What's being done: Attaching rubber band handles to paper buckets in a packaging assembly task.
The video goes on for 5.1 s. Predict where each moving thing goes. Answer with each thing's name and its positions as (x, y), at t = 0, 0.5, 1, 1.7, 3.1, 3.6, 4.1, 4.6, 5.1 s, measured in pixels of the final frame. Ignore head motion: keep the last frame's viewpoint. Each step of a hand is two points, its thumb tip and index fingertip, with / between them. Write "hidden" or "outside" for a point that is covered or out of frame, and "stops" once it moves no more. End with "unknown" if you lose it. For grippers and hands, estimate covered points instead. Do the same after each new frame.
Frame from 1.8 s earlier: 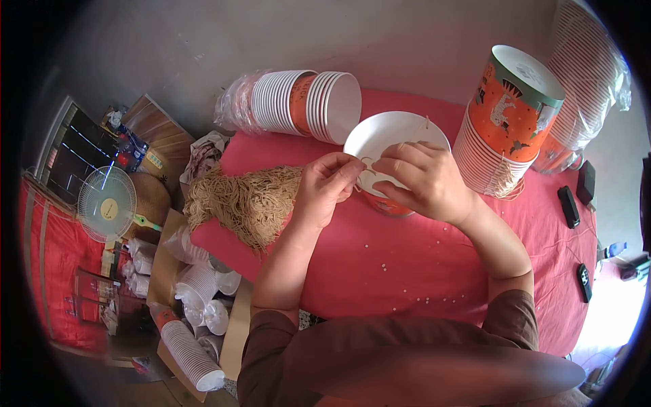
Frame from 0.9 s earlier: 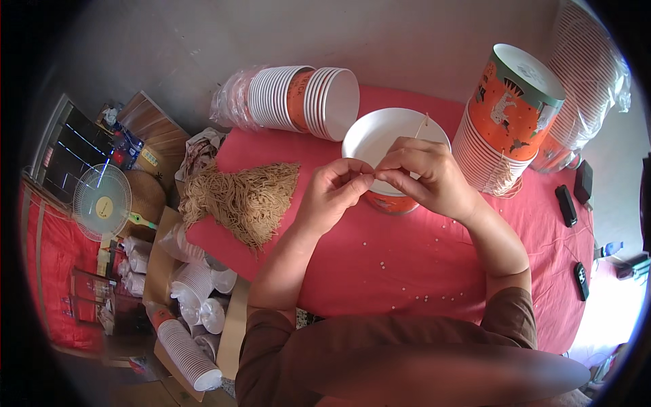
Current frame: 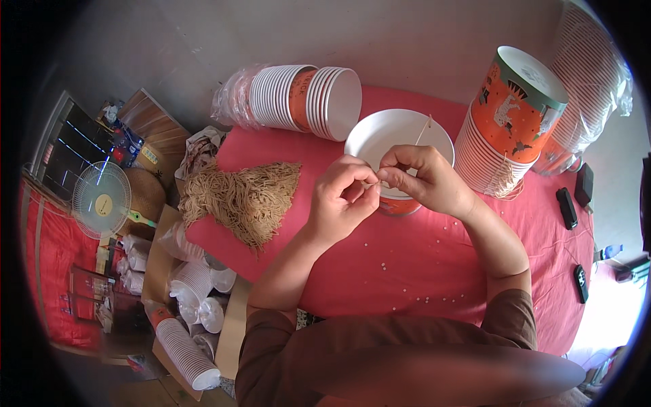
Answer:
left hand: (378, 185)/(373, 181) (377, 187)/(374, 179) (379, 188)/(378, 183) (364, 177)/(365, 175) (362, 174)/(370, 178) (370, 179)/(372, 176) (365, 172)/(365, 172) (362, 175)/(359, 172) (377, 194)/(373, 187)
right hand: (381, 177)/(382, 173) (381, 179)/(387, 187) (377, 186)/(402, 198) (378, 192)/(376, 176) (383, 187)/(380, 175) (390, 174)/(387, 172) (396, 175)/(398, 171) (403, 180)/(401, 174) (394, 194)/(391, 183)

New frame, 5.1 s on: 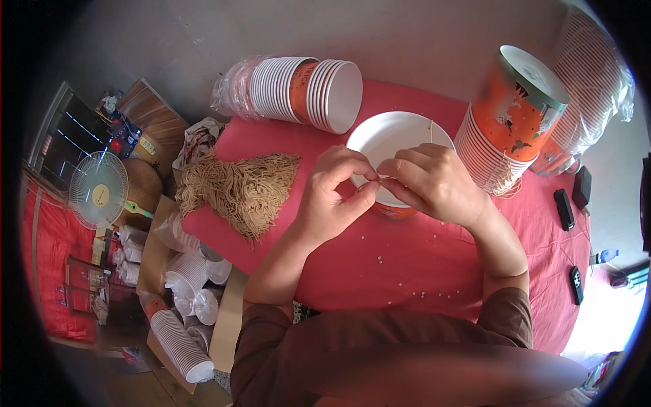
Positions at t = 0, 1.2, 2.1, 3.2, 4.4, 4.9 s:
orange Halloween paper bucket: (400, 162) (408, 171) (400, 171) (533, 59) (518, 101) (519, 100)
tan handle cord: (379, 178) (402, 157) (449, 119) (548, 129) hidden hidden
left hand: (376, 186)/(372, 179) (359, 194)/(358, 186) (343, 167)/(337, 158) (353, 174)/(356, 170) (355, 180)/(357, 174) (330, 160)/(326, 144)
right hand: (393, 187)/(391, 175) (446, 127)/(452, 126) (459, 177)/(455, 164) (580, 33)/(571, 34) (561, 79)/(558, 91) (402, 124)/(401, 105)

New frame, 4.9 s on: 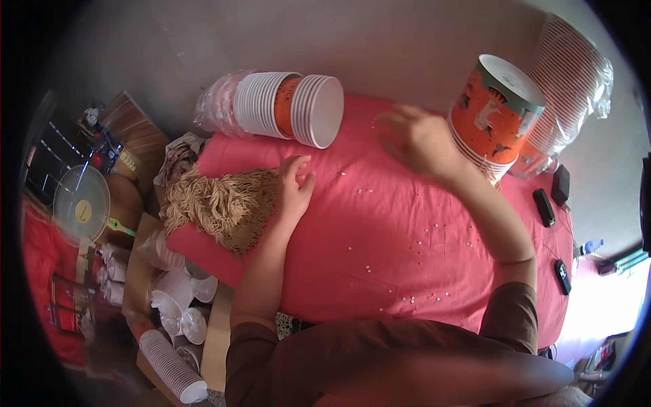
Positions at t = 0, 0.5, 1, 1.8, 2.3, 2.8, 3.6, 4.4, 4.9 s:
orange Halloween paper bucket: (327, 112) (324, 113) (331, 117) (382, 156) (366, 163) (363, 169) (362, 167) (358, 163) (358, 163)
left hand: (313, 175)/(308, 159) (309, 166)/(287, 133) (316, 168)/(294, 132) (368, 220)/(328, 146) (363, 213)/(332, 154) (352, 206)/(329, 156) (353, 206)/(330, 153) (352, 203)/(326, 153) (351, 203)/(324, 152)
right hand: (383, 137)/(383, 119) (312, 153)/(318, 150) (317, 156)/(326, 152) (372, 200)/(383, 199) (384, 221)/(364, 187) (402, 189)/(390, 174) (397, 191)/(388, 185) (384, 194)/(389, 187) (387, 195)/(388, 191)

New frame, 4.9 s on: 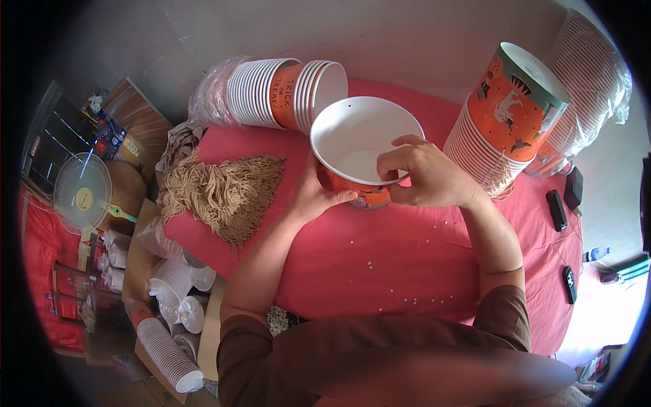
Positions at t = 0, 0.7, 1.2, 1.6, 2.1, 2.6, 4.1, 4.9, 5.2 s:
orange Halloween paper bucket: (366, 151) (367, 148) (386, 160) stops
tan handle cord: hidden hidden hidden hidden hidden (319, 203) (365, 188) (386, 166) (425, 167)
left hand: (357, 195)/(330, 138) (355, 195)/(329, 138) (281, 171)/(281, 165) (248, 185)/(247, 183) (248, 189)/(248, 186) (314, 212)/(313, 211) (360, 195)/(352, 196) (351, 197)/(341, 183) (354, 197)/(347, 187)
right hand: (397, 187)/(398, 183) (404, 186)/(393, 180) (382, 208)/(377, 195) (378, 204)/(376, 192) (375, 203)/(383, 196) (373, 200)/(380, 191) (383, 178)/(376, 173) (446, 125)/(438, 124) (571, 116)/(566, 109)

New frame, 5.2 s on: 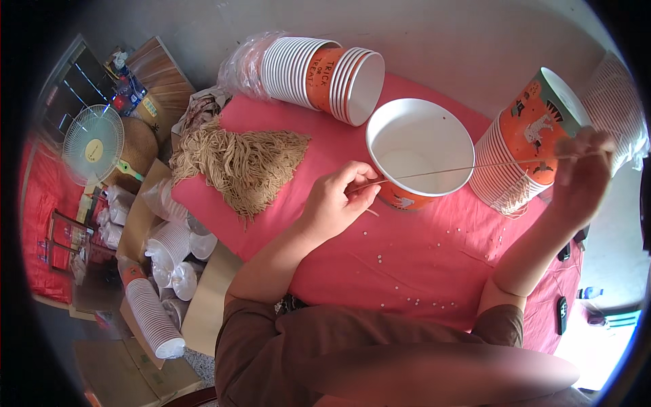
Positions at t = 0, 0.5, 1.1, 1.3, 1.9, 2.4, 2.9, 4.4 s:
tan handle cord: (453, 170) (410, 187) (382, 181) (380, 177) (413, 169) (407, 171) (404, 169) (403, 192)
left hand: (376, 187)/(370, 176) (366, 191)/(379, 188) (354, 180)/(362, 176) (353, 160)/(364, 159) (391, 170)/(393, 160) (387, 165)/(392, 166) (389, 166)/(395, 166) (384, 180)/(391, 178)
right hand: (594, 149)/(592, 141) (577, 230)/(566, 222) (414, 202)/(423, 191) (417, 197)/(421, 192) (433, 178)/(425, 162) (424, 162)/(422, 147) (420, 169)/(423, 159) (406, 184)/(412, 175)

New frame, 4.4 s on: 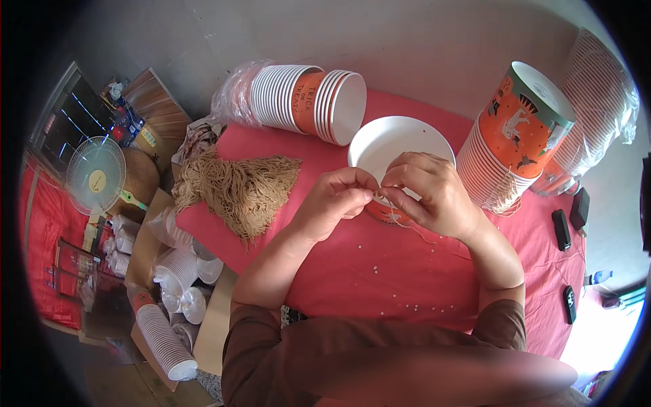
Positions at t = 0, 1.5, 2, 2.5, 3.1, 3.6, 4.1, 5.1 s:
tan handle cord: (388, 203) (378, 196) (379, 189) (376, 186) (377, 179) (384, 190) (384, 183) (422, 160)
left hand: (369, 194)/(376, 192) (364, 185)/(367, 182) (361, 182)/(368, 180) (370, 185)/(369, 178) (361, 177)/(359, 171) (380, 200)/(378, 189) (369, 189)/(368, 184) (376, 216)/(381, 199)
right hand: (389, 196)/(393, 187) (382, 197)/(382, 186) (386, 188)/(382, 179) (388, 191)/(389, 181) (401, 189)/(396, 174) (399, 205)/(395, 190) (412, 194)/(408, 181) (457, 147)/(459, 141)

